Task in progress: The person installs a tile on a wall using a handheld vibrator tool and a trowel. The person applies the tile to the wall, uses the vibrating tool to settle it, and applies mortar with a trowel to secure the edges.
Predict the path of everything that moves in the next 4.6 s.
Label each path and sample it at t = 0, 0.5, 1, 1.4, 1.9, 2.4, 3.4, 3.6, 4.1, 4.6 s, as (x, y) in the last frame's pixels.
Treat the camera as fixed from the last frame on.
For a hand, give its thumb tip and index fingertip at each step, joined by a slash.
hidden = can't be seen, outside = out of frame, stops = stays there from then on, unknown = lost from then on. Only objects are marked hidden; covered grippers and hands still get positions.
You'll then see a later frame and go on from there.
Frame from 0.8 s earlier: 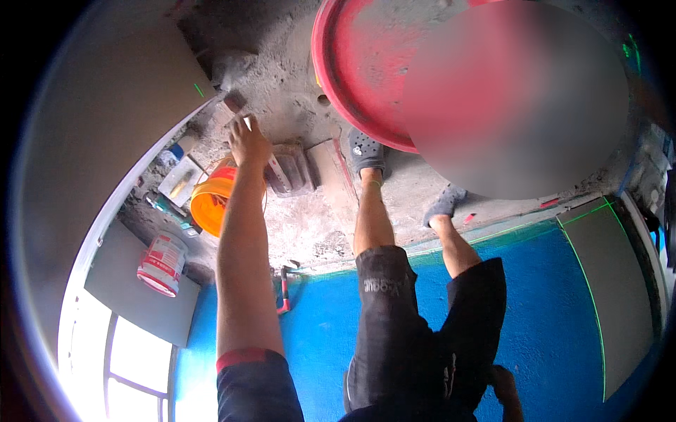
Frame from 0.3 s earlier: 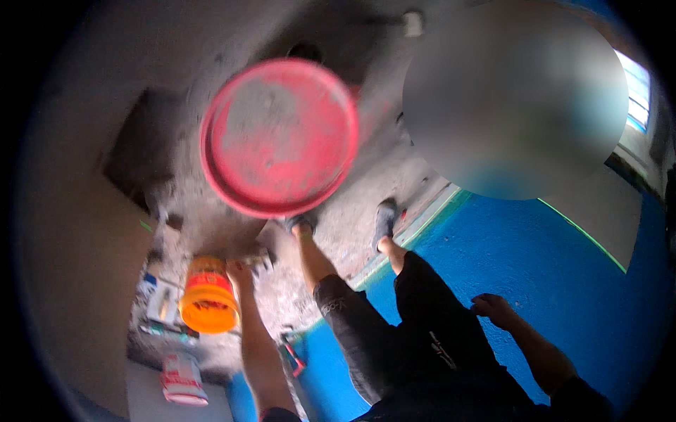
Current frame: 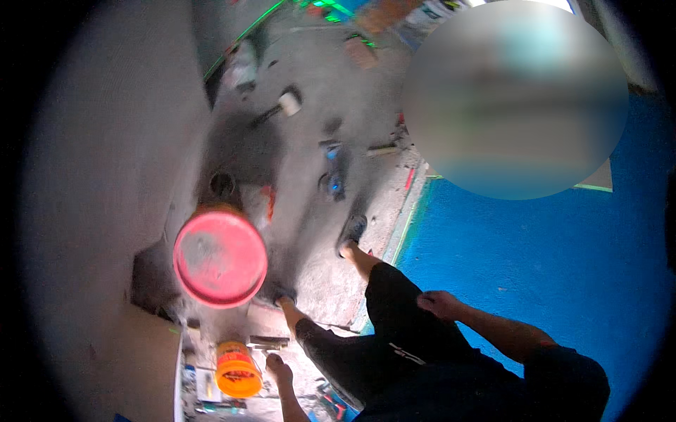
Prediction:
flat metal trowel with wooden handle: (269, 344) (383, 212) (472, 172) (466, 220) (449, 166) (490, 143) (432, 122) (436, 132) stops
left hand: (277, 363)/(279, 362) (428, 280)/(433, 272) (523, 188)/(529, 185) (374, 53)/(365, 54) (403, 32)/(397, 34) (436, 59)/(432, 60) (489, 117)/(484, 110) stops
right hand: (418, 303)/(420, 303) (416, 236)/(394, 268) (462, 177)/(457, 178) (463, 219)/(458, 218) (459, 176)/(453, 172) (496, 133)/(493, 133) (434, 115)/(434, 126) (440, 127)/(440, 139) (444, 128)/(446, 140) (439, 126)/(438, 137)

